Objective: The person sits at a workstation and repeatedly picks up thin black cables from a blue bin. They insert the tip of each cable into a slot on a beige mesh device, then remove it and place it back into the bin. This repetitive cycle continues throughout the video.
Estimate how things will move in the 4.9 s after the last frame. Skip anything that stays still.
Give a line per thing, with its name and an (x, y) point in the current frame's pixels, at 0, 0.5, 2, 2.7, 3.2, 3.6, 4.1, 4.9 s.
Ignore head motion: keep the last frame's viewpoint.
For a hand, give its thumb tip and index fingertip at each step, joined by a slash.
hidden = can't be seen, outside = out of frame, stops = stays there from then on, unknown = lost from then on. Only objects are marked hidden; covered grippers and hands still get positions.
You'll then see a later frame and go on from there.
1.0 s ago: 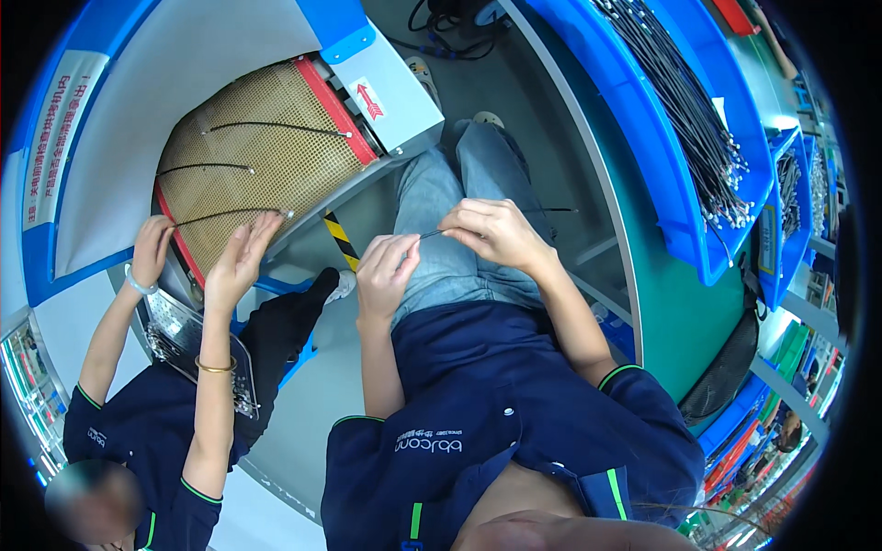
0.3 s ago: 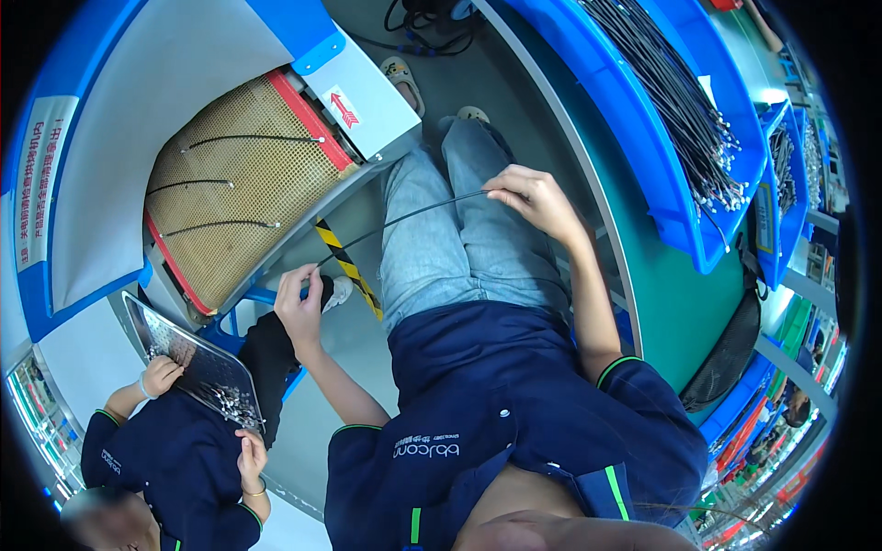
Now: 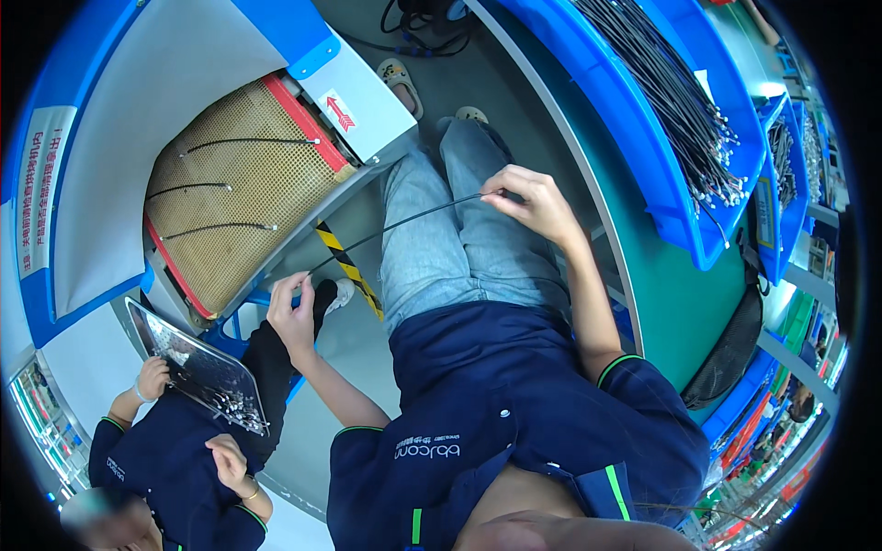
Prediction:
thin black cable: (395, 225) (378, 245) (200, 208) stops
bundle of black cables: (671, 80) (671, 80) (671, 80) (671, 80) (658, 64) (664, 68) (695, 40) (771, 62)
left hand: (305, 284)/(301, 278) (291, 287)/(286, 282) (190, 208)/(181, 195) (431, 256)/(436, 243) (434, 267)/(438, 255) (436, 269)/(440, 258) (431, 271)/(435, 260) (428, 271)/(432, 261)
right hand: (485, 201)/(487, 194) (478, 219)/(480, 211) (359, 149)/(357, 133) (639, 3)/outside (628, 46)/(641, 48) (631, 50)/(635, 46) (672, 24)/(671, 35) (736, 19)/(740, 36)

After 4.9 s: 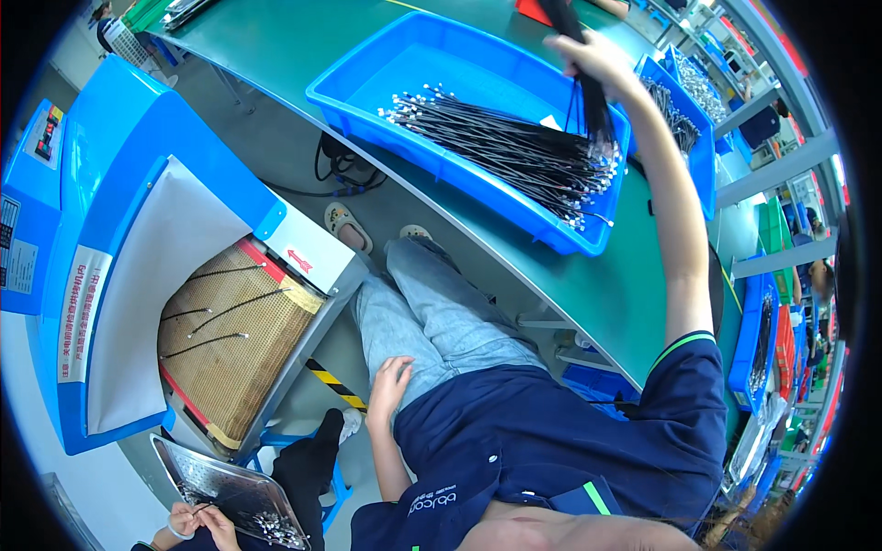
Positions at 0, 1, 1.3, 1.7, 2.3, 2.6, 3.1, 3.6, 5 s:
bundle of black cables: (582, 55) (636, 73) (591, 63) (625, 19) (514, 58) (509, 62) (356, 200) (388, 247) (430, 366)
thin black cable: hidden (747, 109) (675, 125) (752, 118) (521, 163) (474, 166) (391, 289) (448, 353) hidden
right hand: (548, 42)/(561, 53) (622, 46)/(619, 58) (570, 44)/(570, 63) outside (525, 62)/(518, 36) (505, 75)/(508, 49) (369, 201)/(356, 163) (395, 254)/(399, 235) (493, 298)/(489, 296)

